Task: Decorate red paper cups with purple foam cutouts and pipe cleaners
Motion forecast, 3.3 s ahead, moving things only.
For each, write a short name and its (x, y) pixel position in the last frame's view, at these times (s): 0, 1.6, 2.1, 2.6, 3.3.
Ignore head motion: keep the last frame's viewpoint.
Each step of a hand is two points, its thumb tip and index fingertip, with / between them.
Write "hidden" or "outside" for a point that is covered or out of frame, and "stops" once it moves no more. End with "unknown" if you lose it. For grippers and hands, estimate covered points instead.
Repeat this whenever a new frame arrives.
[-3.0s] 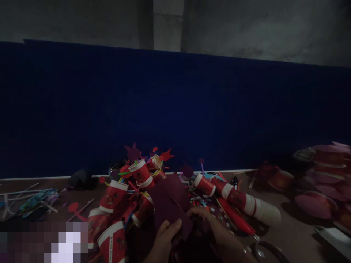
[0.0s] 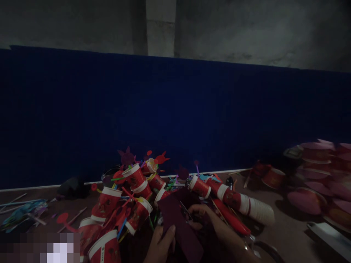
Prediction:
purple foam sheet: (180, 223) (179, 230) (176, 234) (188, 240) (192, 241)
thin dark pencil: (186, 210) (192, 211) hidden hidden (202, 257)
white marker pen: hidden hidden hidden (187, 221) (206, 200)
left hand: (174, 224)/(171, 247) (175, 228)/(170, 234) (169, 235)/(167, 209) outside/(180, 258) (178, 255)/(183, 232)
right hand: (193, 219)/(190, 220) (200, 222)/(199, 222) (216, 236)/(207, 231) unknown

